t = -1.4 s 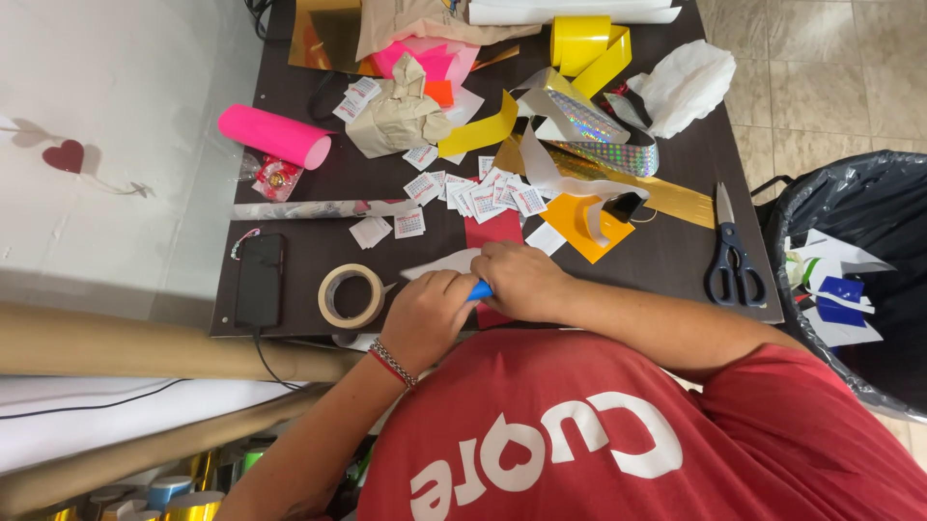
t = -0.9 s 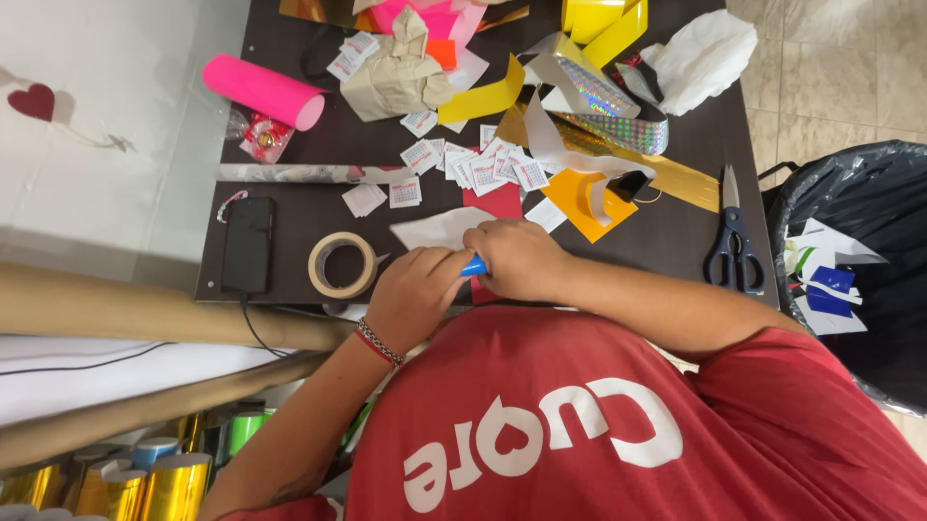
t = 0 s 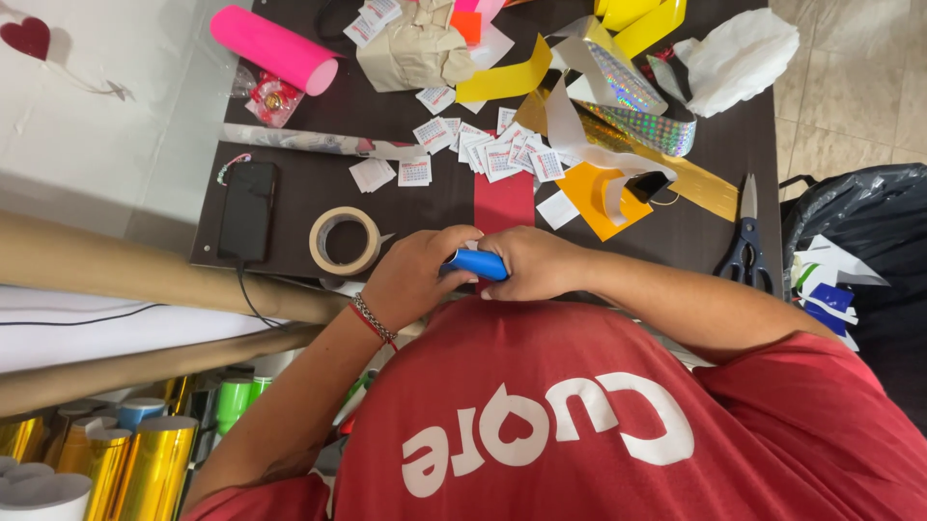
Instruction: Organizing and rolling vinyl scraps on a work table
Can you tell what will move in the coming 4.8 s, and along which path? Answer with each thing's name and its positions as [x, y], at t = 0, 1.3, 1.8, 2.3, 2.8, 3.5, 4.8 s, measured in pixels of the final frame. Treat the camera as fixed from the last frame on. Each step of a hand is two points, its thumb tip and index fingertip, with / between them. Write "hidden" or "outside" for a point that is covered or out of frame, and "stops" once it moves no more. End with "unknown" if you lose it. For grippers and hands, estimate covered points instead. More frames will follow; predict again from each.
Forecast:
blue vinyl scrap: [479, 263] [478, 264] [472, 253] [473, 260] [469, 252] [472, 248] [401, 287]
left hand: [474, 276]/[479, 230] [480, 269]/[483, 244] [477, 263]/[473, 231] [477, 267]/[468, 239] [479, 268]/[473, 232] [483, 269]/[478, 221] [405, 312]/[400, 301]
right hand: [483, 299]/[482, 273] [493, 294]/[479, 264] [492, 277]/[481, 248] [485, 292]/[478, 245] [490, 289]/[485, 248] [478, 289]/[476, 250] [433, 284]/[378, 249]

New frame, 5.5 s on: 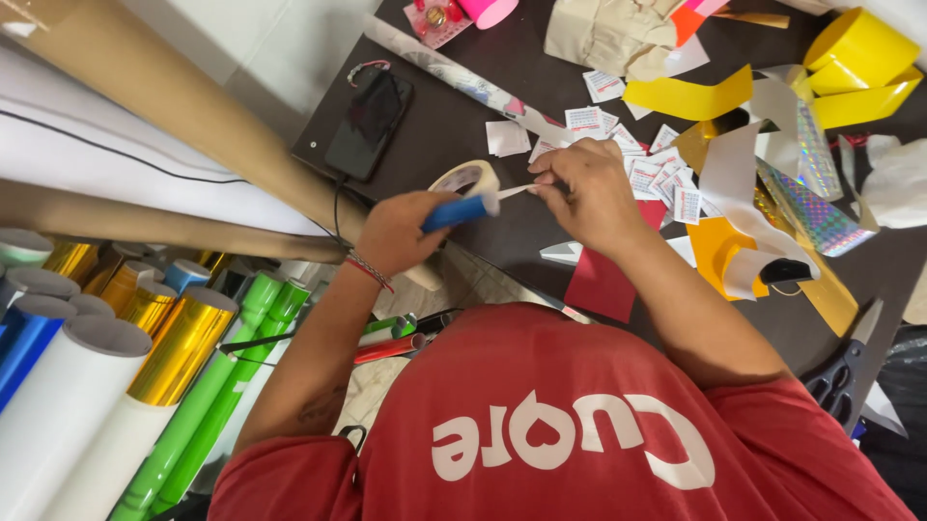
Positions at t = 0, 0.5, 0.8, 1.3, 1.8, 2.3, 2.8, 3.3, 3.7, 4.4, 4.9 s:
blue vinyl scrap: [458, 213] [492, 179] [493, 180] [516, 177] [565, 219] [575, 261] [486, 400] outside outside [342, 348] [350, 337]
masking tape roll: [465, 184] [472, 188] [476, 191] [483, 195] stops
left hand: [447, 229]/[455, 196] [489, 202]/[478, 184] [492, 208]/[479, 195] [540, 214]/[530, 207] [585, 264]/[578, 260] [576, 296]/[592, 315] [452, 398]/[509, 458] [356, 520]/[414, 500] [372, 517]/[398, 495] [341, 473]/[366, 465] [382, 408]/[397, 406]
right hand: [535, 190]/[537, 172] [538, 204]/[540, 198] [538, 223]/[529, 223] [570, 257]/[581, 190] [579, 270]/[629, 176] [575, 316]/[584, 232] [501, 469]/[463, 386] outside outside [352, 349]/[348, 334] [453, 372]/[451, 364]

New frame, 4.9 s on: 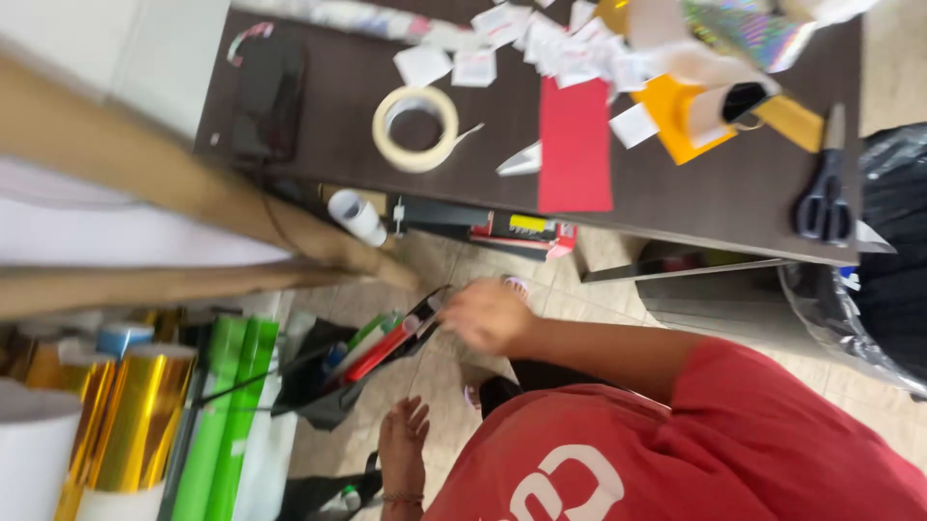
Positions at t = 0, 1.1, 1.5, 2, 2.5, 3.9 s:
red vinyl strip: [575, 145] [611, 34] [542, 124] [558, 115] [580, 150] [580, 150]
black vinyl strip with white backing: [710, 72] [710, 72] [710, 72] [746, 98] [629, 50] [602, 99]
gold vinyl strip: [782, 116] [782, 116] [782, 116] [782, 116] [782, 116] [682, 40]
left hand: [393, 405]/[409, 398] [563, 186]/[531, 132] [512, 176]/[503, 166] [569, 161]/[571, 130] [626, 75]/[632, 68] [553, 98]/[550, 35]
right hand: [448, 324]/[444, 317] [779, 58]/[756, 55] [671, 135]/[665, 138] [706, 138]/[727, 106] [630, 177]/[636, 192] [747, 104]/[759, 78]

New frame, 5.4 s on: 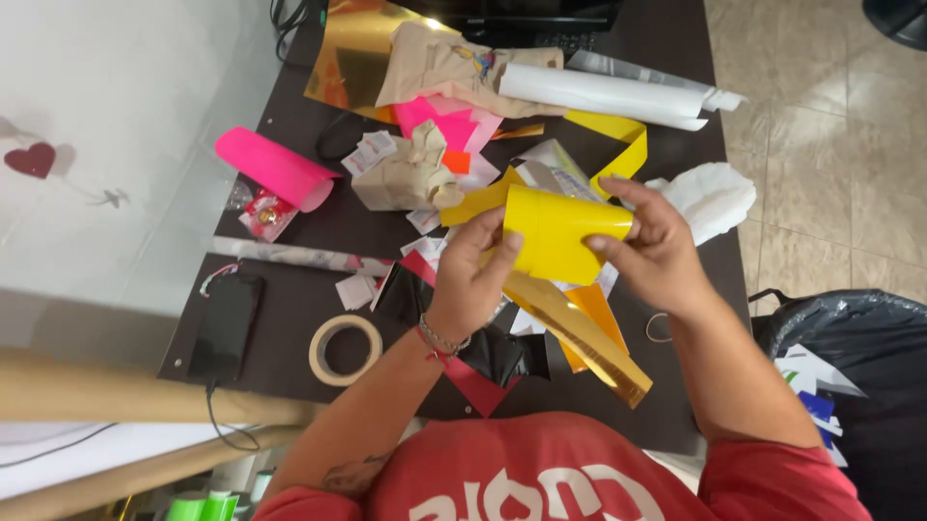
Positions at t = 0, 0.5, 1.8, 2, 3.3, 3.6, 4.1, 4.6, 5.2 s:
wide yellow vinyl strip: [562, 234] [548, 308] [528, 360] [506, 366] [608, 296] [611, 305] [577, 306] [562, 312] [564, 312]
short yellow vinyl strip: [481, 203] [481, 203] [481, 203] [481, 203] [523, 320] [518, 342] [515, 340] [529, 326] [543, 311]
long narrow yellow vinyl strip: [626, 145] [626, 145] [626, 145] [626, 145] [626, 145] [625, 142] [621, 125] [509, 356] hidden
left hand: [516, 235]/[522, 213] [462, 364]/[461, 360] [433, 417]/[439, 423] [448, 420]/[452, 426] [495, 356]/[512, 354] [514, 378]/[535, 372] [488, 357]/[496, 366] [479, 366]/[497, 365] [525, 383]/[518, 318]
right hand: [593, 243]/[602, 186] [640, 293]/[629, 238] [562, 258]/[575, 268] [546, 242]/[529, 206] [546, 314]/[549, 274] [617, 181]/[598, 157] [613, 156]/[619, 168] [558, 390]/[515, 351] [515, 373]/[509, 368]

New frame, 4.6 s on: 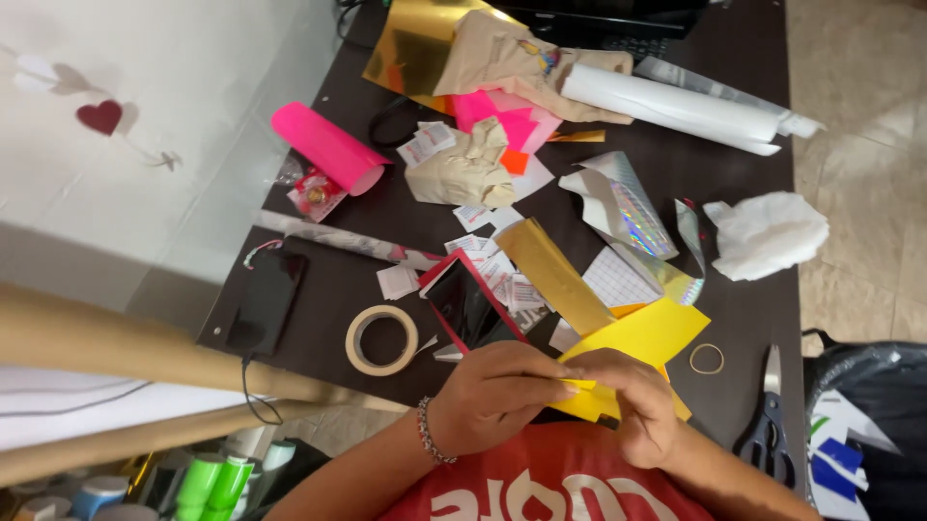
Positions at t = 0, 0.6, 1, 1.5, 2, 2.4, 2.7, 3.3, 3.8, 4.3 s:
wide yellow vinyl strip: [637, 344] [624, 339] [637, 335] [671, 349] [689, 379] [699, 425] [684, 457] outside outside outside
short yellow vinyl strip: [579, 343] [584, 329] [596, 333] [640, 359] hidden hidden hidden hidden hidden hidden
left hand: [550, 391]/[570, 394] [583, 409]/[579, 340] [575, 392]/[563, 376] [594, 416]/[606, 395] [702, 503]/[695, 390] [664, 499]/[635, 475] outside outside outside outside
right hand: [630, 428]/[578, 375] [567, 395]/[560, 387] [567, 404]/[603, 374] [599, 423]/[648, 395] [708, 488]/[692, 455] outside outside outside outside outside

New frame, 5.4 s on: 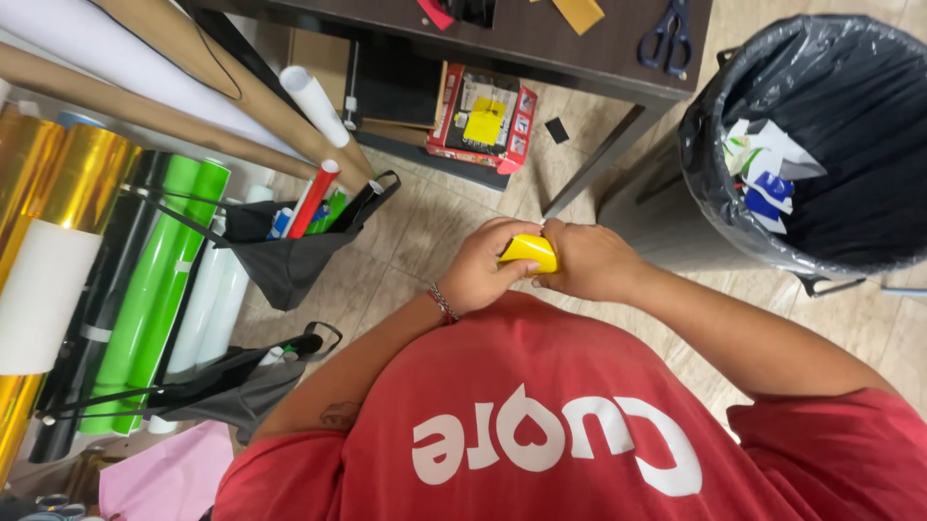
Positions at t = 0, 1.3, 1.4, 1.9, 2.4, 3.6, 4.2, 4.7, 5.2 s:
wide yellow vinyl strip: [530, 252] [516, 254] [521, 250] [523, 259] [525, 237] [524, 226] [526, 264] [508, 248] [455, 223]
left hand: [536, 262]/[539, 226] [523, 260]/[521, 229] [528, 264]/[525, 221] [521, 266]/[526, 231] [509, 243]/[501, 206] [505, 230]/[491, 185] [514, 263]/[513, 213] [502, 261]/[499, 217] [452, 230]/[447, 194]
right hand: [538, 284]/[547, 246] [533, 278]/[545, 247] [530, 288]/[534, 260] [530, 291]/[536, 249] [528, 262]/[532, 218] [528, 247]/[540, 202] [512, 297]/[503, 279] [506, 289]/[499, 260] [463, 262]/[467, 225]

